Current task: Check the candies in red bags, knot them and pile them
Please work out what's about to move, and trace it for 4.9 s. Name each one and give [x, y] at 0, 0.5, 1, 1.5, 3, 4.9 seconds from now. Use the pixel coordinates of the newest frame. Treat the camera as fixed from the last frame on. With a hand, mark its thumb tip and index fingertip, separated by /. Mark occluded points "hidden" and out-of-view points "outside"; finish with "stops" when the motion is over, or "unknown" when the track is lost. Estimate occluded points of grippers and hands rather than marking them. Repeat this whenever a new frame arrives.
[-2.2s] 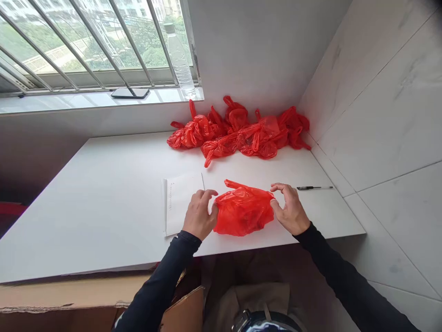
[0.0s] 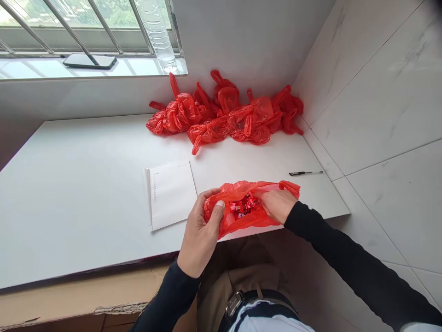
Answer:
left hand: [224, 199]/[222, 192] [233, 214]/[215, 182] [233, 213]/[220, 185] [230, 209]/[219, 185] [222, 204]/[212, 183] [212, 215]/[204, 192]
right hand: [264, 199]/[258, 198] [277, 191]/[266, 177] [257, 197]/[253, 188] unknown

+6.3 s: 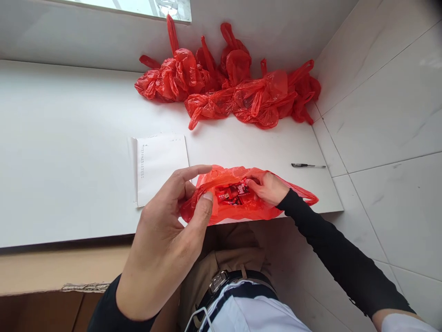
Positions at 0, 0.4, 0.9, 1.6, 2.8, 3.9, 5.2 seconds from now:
right hand: [247, 181]/[246, 189] [255, 179]/[251, 177] [252, 180]/[249, 178] [246, 187]/[246, 181] [242, 188]/[239, 180] [244, 179]/[239, 181] [251, 174]/[241, 173]

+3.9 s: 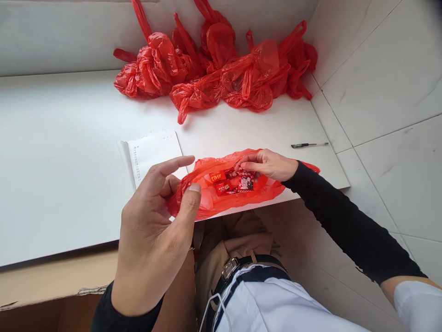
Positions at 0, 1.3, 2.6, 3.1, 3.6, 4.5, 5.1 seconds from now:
red plastic bag of candies: [231, 184] [233, 184] [243, 188] [244, 185] [249, 183] [233, 189] [243, 189]
right hand: [239, 168]/[235, 171] [246, 162]/[236, 162] [318, 189]/[307, 161] [325, 177]/[318, 151] [327, 176]/[329, 138] [328, 177]/[319, 163] [313, 167]/[319, 144]

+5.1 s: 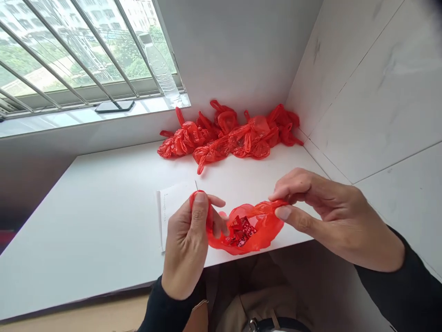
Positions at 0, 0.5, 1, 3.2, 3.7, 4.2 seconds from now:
red plastic bag of candies: [243, 231] [239, 240] [250, 233] hidden hidden hidden
red plastic bag of candies: [212, 151] [212, 151] [212, 151] [212, 151] [212, 151] [216, 177]
left hand: [204, 197]/[225, 206] [186, 255]/[192, 255] [260, 206]/[251, 195] unknown
right hand: [280, 217]/[277, 206] [295, 247]/[287, 233] [243, 198]/[230, 195] unknown

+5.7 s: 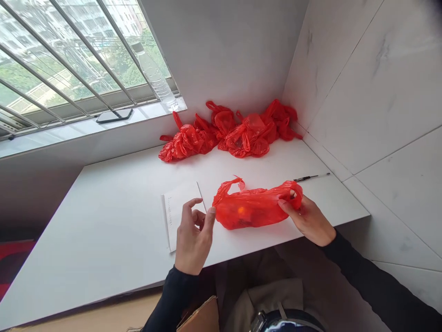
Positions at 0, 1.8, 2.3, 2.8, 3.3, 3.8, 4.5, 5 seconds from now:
red plastic bag of candies: [252, 207] [247, 220] [243, 219] [241, 219] [238, 218] [235, 218] [230, 222] [235, 216]
left hand: [212, 208]/[204, 202] [223, 210]/[224, 208] [224, 208]/[222, 215] unknown

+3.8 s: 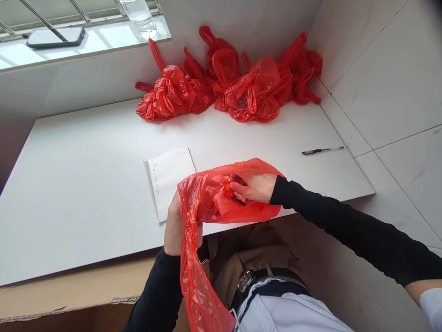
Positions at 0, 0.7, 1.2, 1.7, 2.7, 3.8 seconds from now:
red plastic bag of candies: [231, 194] [228, 197] [230, 189] [231, 196] [261, 213] [252, 224]
right hand: [234, 185]/[236, 190] [236, 182]/[239, 183] [240, 179]/[238, 172] [258, 204]/[249, 201] [380, 201]/[367, 187] [259, 198]/[231, 185]

